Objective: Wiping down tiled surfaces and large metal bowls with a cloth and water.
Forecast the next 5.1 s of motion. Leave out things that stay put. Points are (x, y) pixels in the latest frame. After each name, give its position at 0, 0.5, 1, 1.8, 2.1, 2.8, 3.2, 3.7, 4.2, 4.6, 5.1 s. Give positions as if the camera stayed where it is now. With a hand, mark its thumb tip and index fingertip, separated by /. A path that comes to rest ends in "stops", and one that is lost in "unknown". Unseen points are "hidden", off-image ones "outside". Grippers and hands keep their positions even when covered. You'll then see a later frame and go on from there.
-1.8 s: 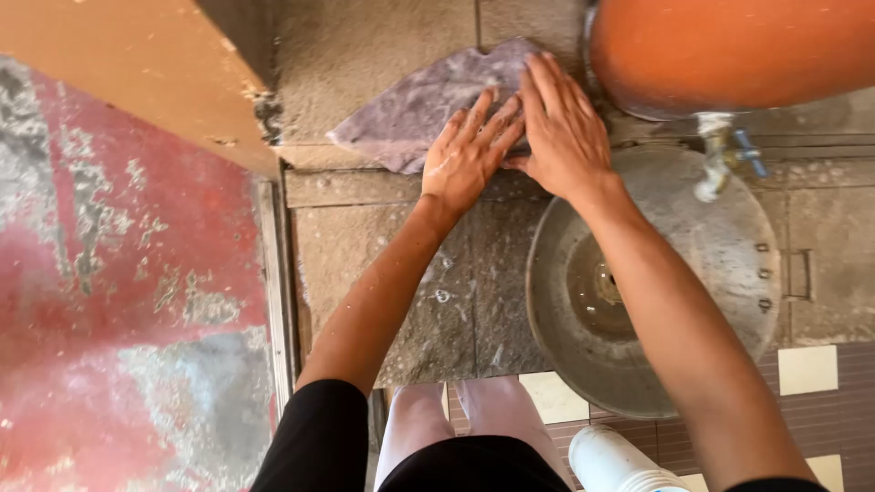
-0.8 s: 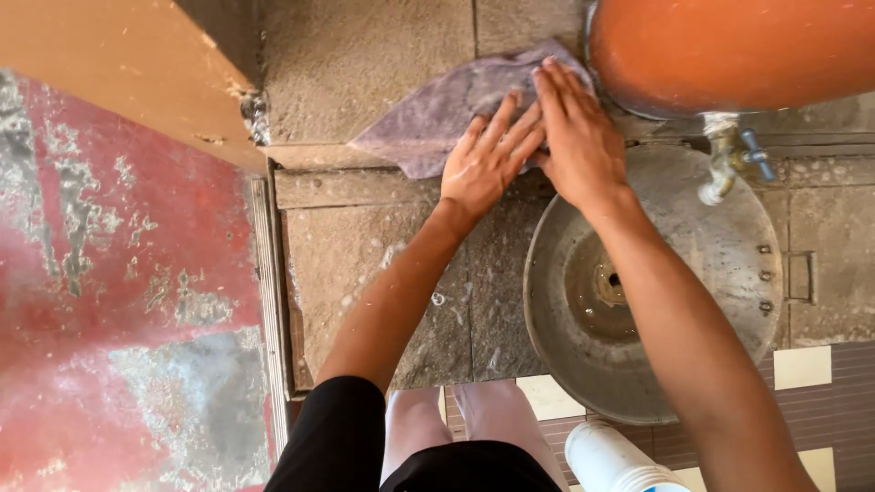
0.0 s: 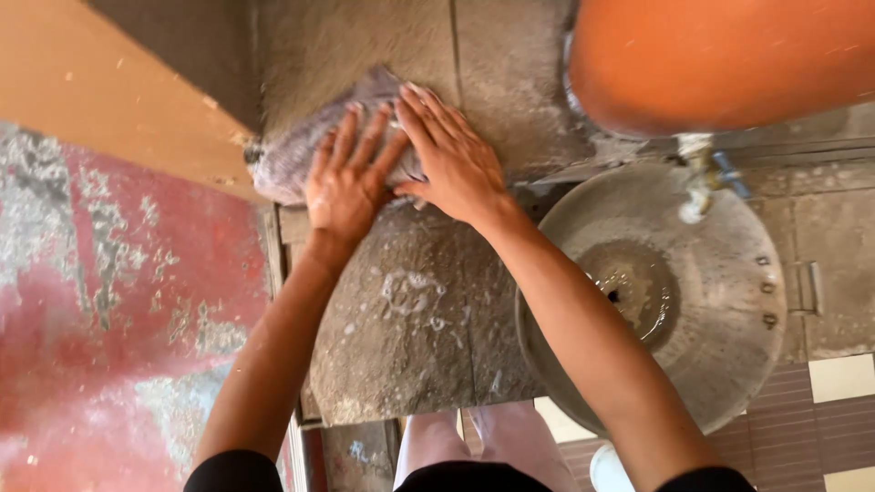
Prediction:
purple-grey cloth: (342, 139) (440, 124) (322, 121) (447, 78) (422, 107) (423, 258) (616, 300) outside outside outside outside
left hand: (402, 189)/(408, 127) (482, 179)/(513, 109) (367, 205)/(367, 120) (507, 130)/(522, 54) (497, 154)/(493, 85) (398, 227)/(417, 195) (615, 272)/(665, 246) (864, 380)/outside outside outside outside
right hand: (401, 193)/(406, 98) (484, 186)/(523, 77) (364, 205)/(361, 85) (484, 69)/(529, 19) (467, 116)/(498, 54) (448, 316)/(476, 257) (652, 339)/(620, 286) outside outside outside outside

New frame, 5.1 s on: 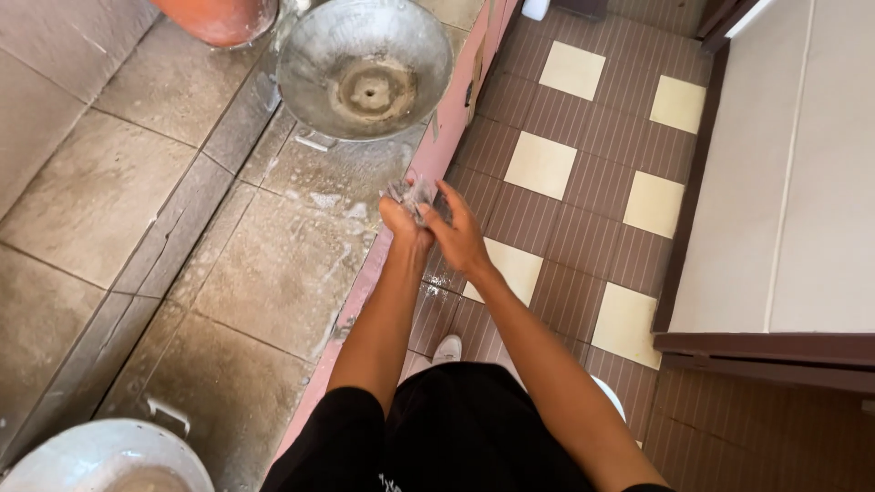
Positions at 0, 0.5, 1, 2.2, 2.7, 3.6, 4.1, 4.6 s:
purple-grey cloth: (414, 198) (476, 91) (472, 9) outside outside outside outside outside
left hand: (394, 189)/(407, 180) (446, 98)/(457, 92) (438, 10)/outside outside outside outside outside outside
right hand: (423, 212)/(439, 184) (493, 84)/(492, 70) (557, 13)/(549, 1) outside outside outside outside outside

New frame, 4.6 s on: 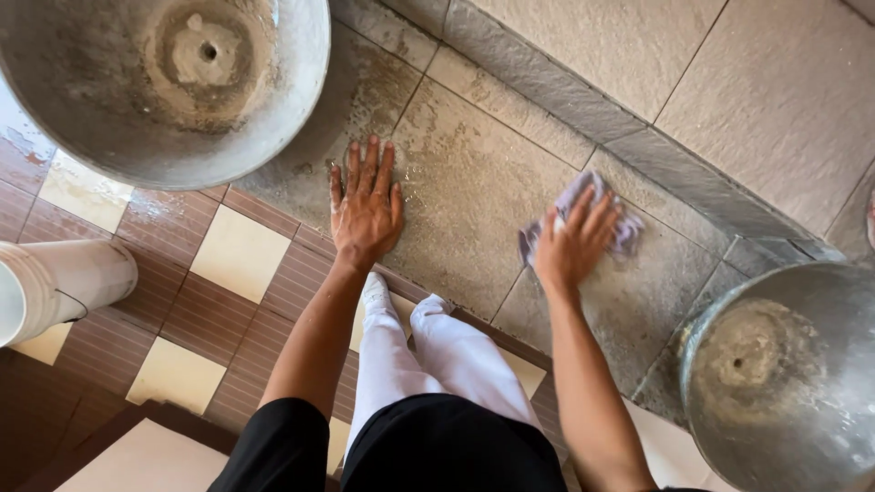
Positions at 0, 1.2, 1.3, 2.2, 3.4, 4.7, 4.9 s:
purple-grey cloth: (581, 223) (476, 136) (426, 115) (441, 101) (559, 209) (429, 204) (364, 154)
left hand: (399, 184)/(388, 140) (384, 174)/(363, 133) (382, 175)/(370, 139) (381, 172)/(365, 136) (390, 179)/(393, 139) (331, 202)/(327, 160) (289, 195)/(284, 162)
right hand: (550, 208)/(593, 185) (434, 149)/(433, 103) (393, 138)/(390, 93) (419, 123)/(417, 79) (525, 214)/(548, 179) (405, 210)/(419, 175) (321, 165)/(340, 123)

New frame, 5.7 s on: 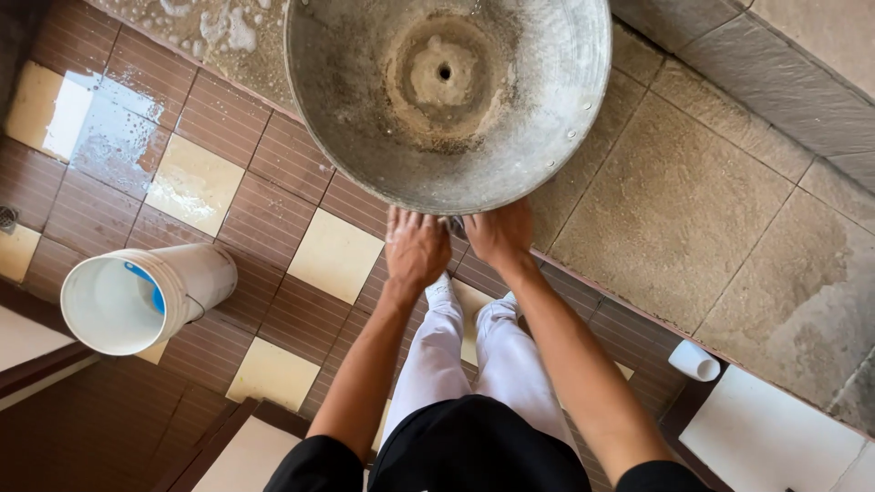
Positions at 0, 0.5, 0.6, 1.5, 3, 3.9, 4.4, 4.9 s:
purple-grey cloth: (459, 225) (462, 219) (439, 217) (712, 204) (707, 213) (518, 84) (515, 109) (530, 20)
left hand: (443, 222)/(436, 195) (437, 235)/(420, 199) (429, 239)/(409, 202) (557, 256)/(561, 211) (621, 250)/(600, 215) (388, 113)/(394, 87) stops
right hand: (466, 197)/(478, 186) (461, 206)/(461, 201) (451, 198)/(451, 195) (681, 186)/(727, 168) (693, 220)/(699, 200) (528, 128)/(509, 88) (522, 160)/(506, 107) (540, 57)/(529, 13)

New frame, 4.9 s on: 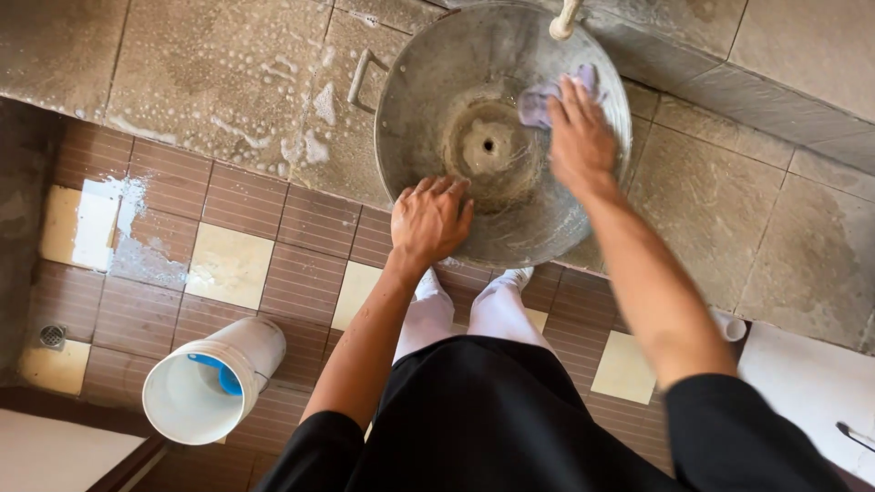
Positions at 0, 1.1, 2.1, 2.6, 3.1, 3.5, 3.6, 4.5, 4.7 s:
purple-grey cloth: (555, 100) (531, 195) (492, 182) (472, 176) (561, 136) (531, 96) (508, 82) (456, 84) (471, 96)
left hand: (468, 202)/(462, 181) (459, 203)/(455, 206) (467, 188)/(467, 162) (459, 190)/(453, 148) (454, 191)/(459, 149) (451, 197)/(459, 159) (451, 198)/(459, 160) (470, 192)/(449, 144) (473, 193)/(453, 143)
right hand: (569, 125)/(553, 94) (542, 194)/(530, 197) (448, 239)/(435, 228) (494, 199)/(459, 191) (579, 139)/(559, 133) (549, 122)/(530, 94) (523, 114)/(513, 76) (460, 114)/(451, 79) (463, 208)/(448, 190)

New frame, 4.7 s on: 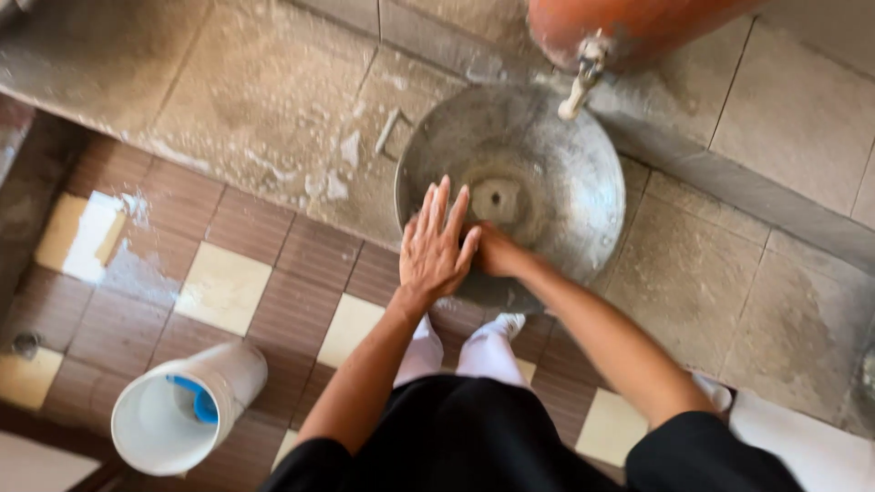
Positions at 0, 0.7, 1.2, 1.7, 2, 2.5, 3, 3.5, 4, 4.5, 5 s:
purple-grey cloth: (479, 149) (529, 193) (569, 228) (626, 245) (640, 242) (555, 186) (531, 179) stops
left hand: (477, 235)/(462, 189) (473, 232)/(457, 216) (549, 267)/(522, 241) (661, 264)/(653, 237) (675, 270)/(672, 240) (533, 213)/(521, 197) (586, 225)/(578, 200) (713, 299)/(712, 266) (796, 313)/(791, 300) outside outside
right hand: (464, 249)/(451, 231) (495, 258)/(489, 246) (615, 238)/(585, 230) (649, 241)/(649, 234) (669, 242)/(667, 232) (585, 216)/(592, 181) (592, 251)/(577, 222) (744, 293)/(720, 251) (815, 356)/(778, 306) outside outside

